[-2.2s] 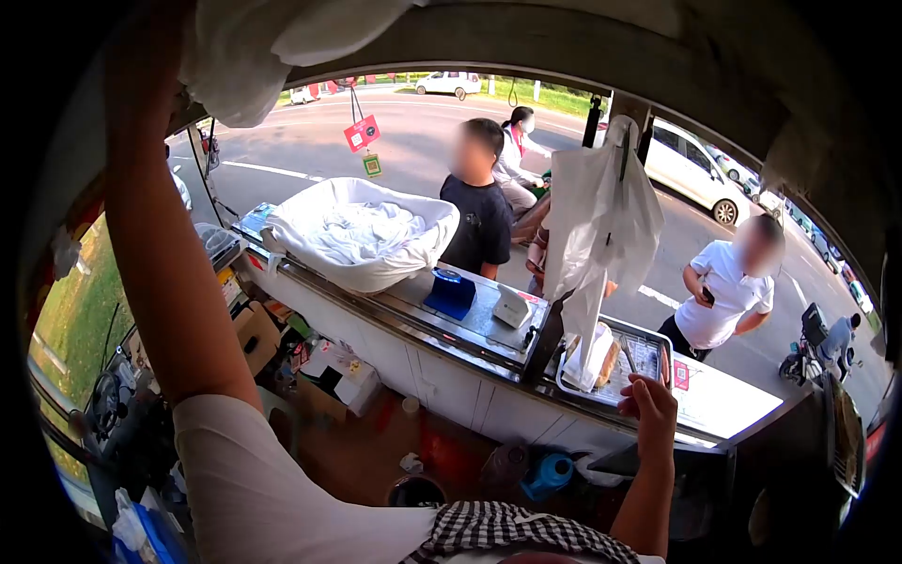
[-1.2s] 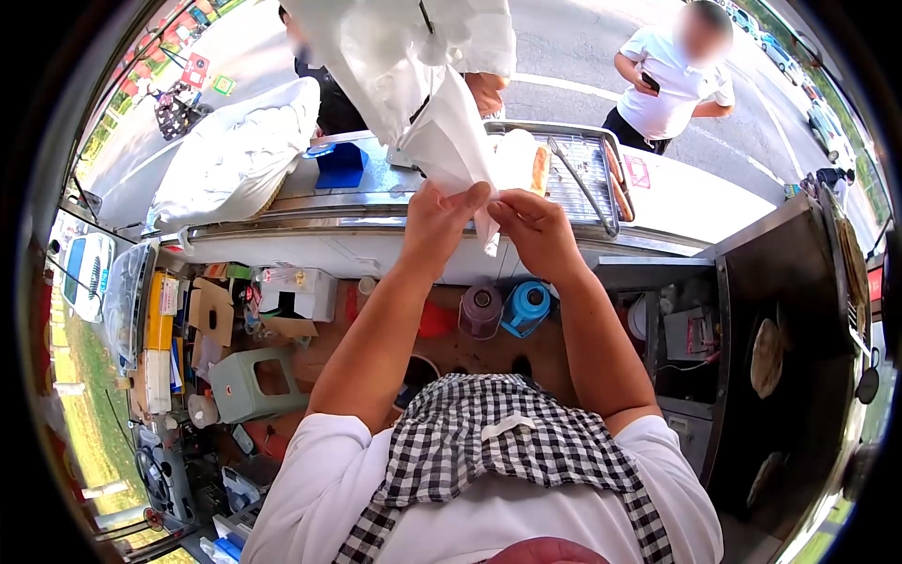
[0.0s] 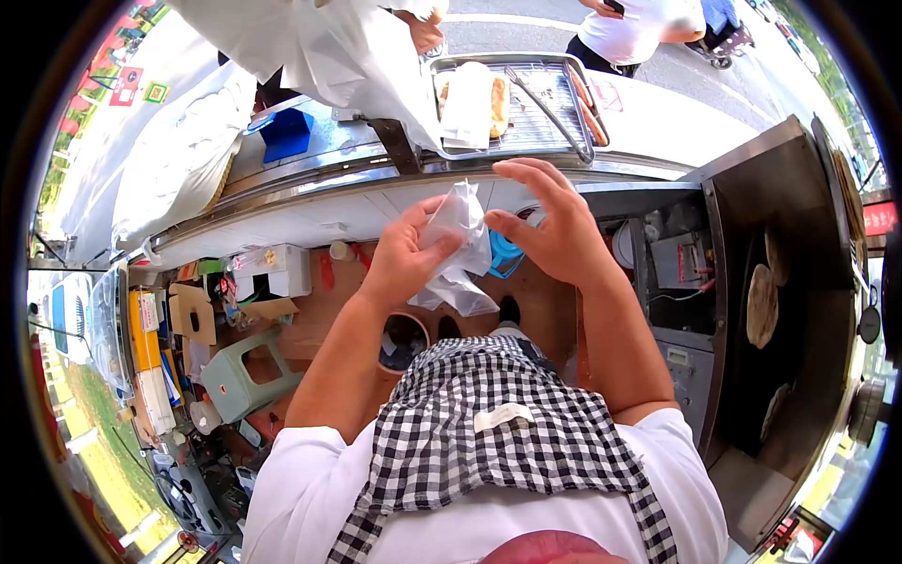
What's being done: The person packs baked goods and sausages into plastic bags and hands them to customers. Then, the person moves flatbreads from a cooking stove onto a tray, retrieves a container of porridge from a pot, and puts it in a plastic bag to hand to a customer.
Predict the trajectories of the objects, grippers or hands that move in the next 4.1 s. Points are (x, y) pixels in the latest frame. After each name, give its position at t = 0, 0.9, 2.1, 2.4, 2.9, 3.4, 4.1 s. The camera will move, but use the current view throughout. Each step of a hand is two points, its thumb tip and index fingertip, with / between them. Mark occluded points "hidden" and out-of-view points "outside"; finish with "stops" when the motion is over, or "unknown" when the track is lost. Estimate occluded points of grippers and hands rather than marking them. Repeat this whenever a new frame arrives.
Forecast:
clear plastic bag: (455, 251) (473, 241) (508, 185) (492, 176) (505, 178) (520, 126) (491, 102)
flatbread in white paper sleeve: (468, 104) (468, 104) (468, 104) (468, 104) (471, 93) (502, 31) (482, 89)
left hand: (460, 236)/(458, 201) (442, 229)/(436, 209) (458, 208)/(452, 212) (437, 184)/(434, 184) (447, 183)/(450, 184) (456, 96)/(467, 100) (462, 54)/(471, 64)
right hand: (496, 215)/(505, 169) (484, 228)/(495, 226) (542, 148)/(528, 141) (474, 81)/(487, 92) (479, 74)/(487, 77) (524, 7)/(527, 11) (520, 87)/(520, 80)

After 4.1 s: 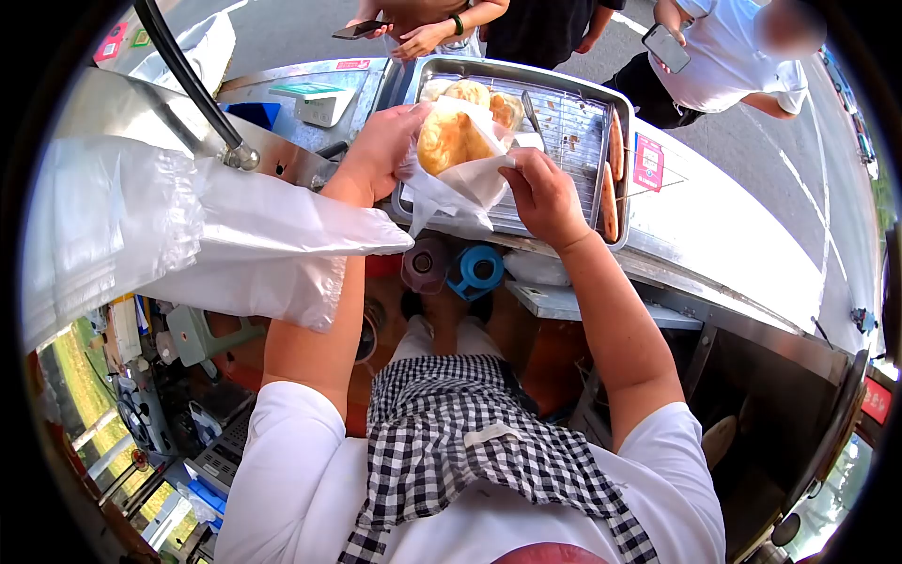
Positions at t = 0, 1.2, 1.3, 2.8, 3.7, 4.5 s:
clear plastic bag: (454, 190) (483, 163) (480, 165) (430, 237) (471, 170) (487, 154)
flatbread in white paper sleeve: (457, 152) (481, 173) (483, 173) (435, 246) (496, 189) hidden
flatbread in white paper sleeve: (467, 102) (467, 102) (467, 102) (460, 121) (497, 62) (486, 148)
left hand: (431, 99)/(445, 116) (406, 144)/(395, 119) (393, 142)/(384, 109) (366, 135)/(365, 98) (408, 48)/(410, 22) (423, 62)/(428, 33)
right hand: (507, 173)/(510, 163) (568, 136)/(561, 132) (581, 134)/(572, 127) (476, 101)/(480, 111) (510, 111)/(525, 114) (580, 147)/(616, 116)

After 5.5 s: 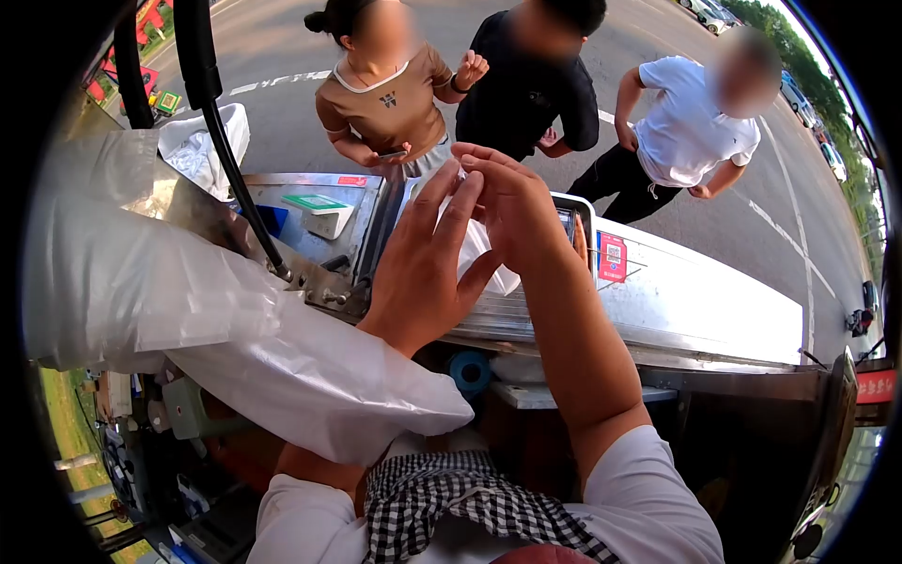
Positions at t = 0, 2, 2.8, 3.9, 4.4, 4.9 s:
clear plastic bag: (493, 265) (464, 132) hidden hidden (358, 153) (358, 153)
flatbread in white paper sleeve: (490, 261) (457, 138) hidden hidden hidden hidden
clear plastic bag: hidden hidden (280, 358) (276, 380) (423, 399) (503, 371)
left hand: (495, 250)/(478, 178) (357, 436)/(349, 418) (301, 403)/(285, 375) (298, 418)/(299, 406) (456, 435)/(461, 405) (503, 413)/(526, 380)
right hand: (477, 158)/(458, 146) (497, 57)/(495, 64) (341, 386)/(332, 350) (390, 374)/(389, 357) (516, 349)/(515, 340) (556, 357)/(524, 348)

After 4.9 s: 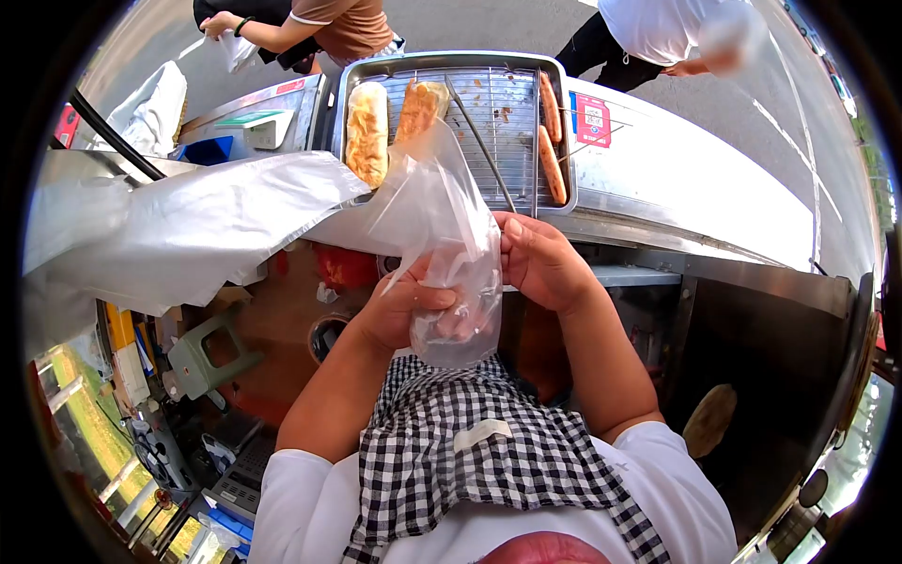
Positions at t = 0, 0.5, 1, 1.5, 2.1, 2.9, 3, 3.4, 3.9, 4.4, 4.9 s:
clear plastic bag: (444, 247) (528, 290) (490, 264) (534, 259) (499, 225) (467, 199) (479, 209) (493, 183) (457, 133) (455, 126) (459, 135)
sausage on a stick: (550, 107) (550, 107) (550, 107) (550, 107) (550, 107) (550, 107) (550, 107) (550, 107) (550, 104) (563, 51) (439, 128)
left hand: (444, 302)/(476, 256) (485, 324)/(522, 294) (396, 264)/(368, 210) (491, 223)/(490, 229) (486, 193)/(474, 202) (418, 167)/(424, 166) (471, 205)/(472, 178) (383, 191)/(390, 194) (360, 136)/(375, 141) (357, 119)/(374, 130) (398, 145)/(408, 163)
right hand: (511, 222)/(475, 218) (531, 246)/(479, 244) (550, 218)/(536, 210) (581, 185)/(564, 190) (519, 207)/(537, 180) (513, 223)/(537, 155) (501, 222)/(508, 171) (611, 137)/(591, 113) (606, 112)/(607, 119) (654, 98)/(641, 101) (474, 153)/(471, 151)

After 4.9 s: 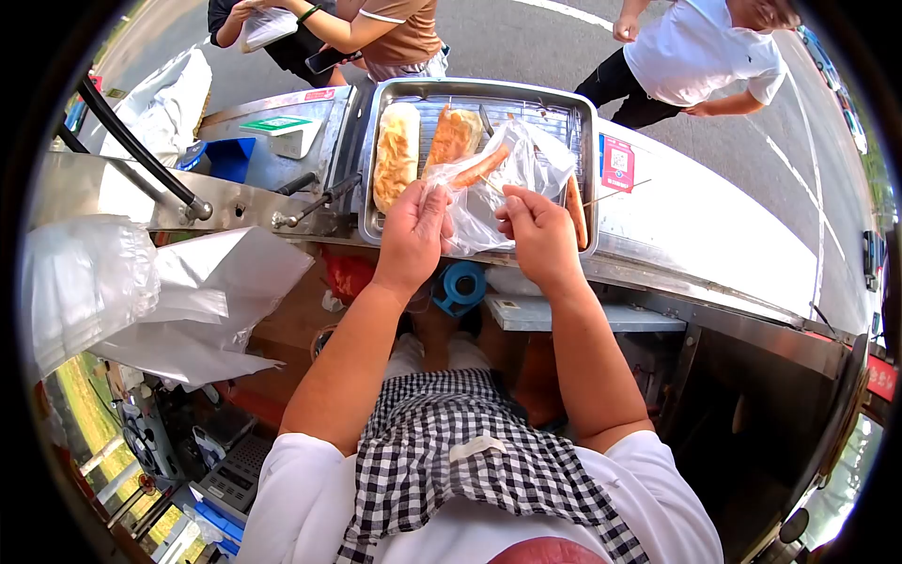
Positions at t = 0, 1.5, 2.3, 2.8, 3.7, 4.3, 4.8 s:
clear plastic bag: (500, 183) (436, 80) hidden hidden hidden hidden hidden
sausage on a stick: (476, 168) (438, 97) hidden hidden hidden hidden hidden
left hand: (439, 186)/(446, 204) (354, 19)/(364, 26) (221, 366)/(204, 342) (130, 372)/(119, 357) unknown
right hand: (511, 201)/(506, 196) (539, 63)/(533, 67) (499, 193)/(498, 186) (341, 305)/(344, 284) (218, 367)/(232, 358) (315, 406)/(319, 390) (311, 381)/(323, 364)

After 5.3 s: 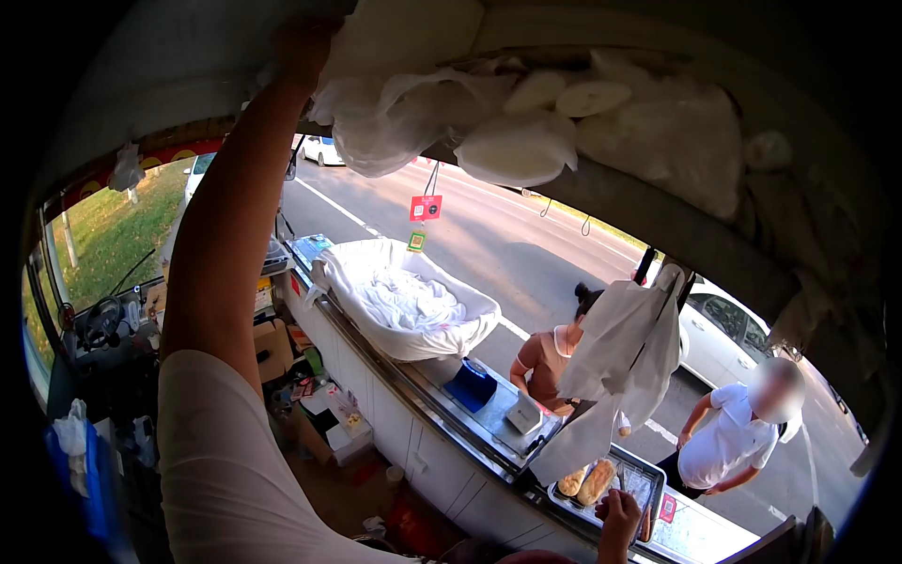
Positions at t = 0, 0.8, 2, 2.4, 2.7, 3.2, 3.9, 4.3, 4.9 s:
white paper sleeve: hidden (423, 430) (576, 522) (565, 538) (570, 540) (573, 537) (591, 506) (596, 501) (597, 479)
left hand: (332, 31)/(332, 18) (336, 437)/(314, 424) (570, 497)/(560, 484) (560, 522)/(555, 518) (566, 528)/(564, 523) (568, 530)/(568, 525) (585, 505)/(584, 503) (590, 494)/(590, 491) (591, 478)/(592, 476)
right hand: (616, 492)/(610, 494) (576, 475)/(571, 460) (586, 521)/(582, 521) (578, 530)/(572, 531) (577, 532)/(577, 530) (578, 534)/(580, 532) (632, 508)/(646, 501) (631, 515)/(651, 499) (656, 537)/(652, 522)

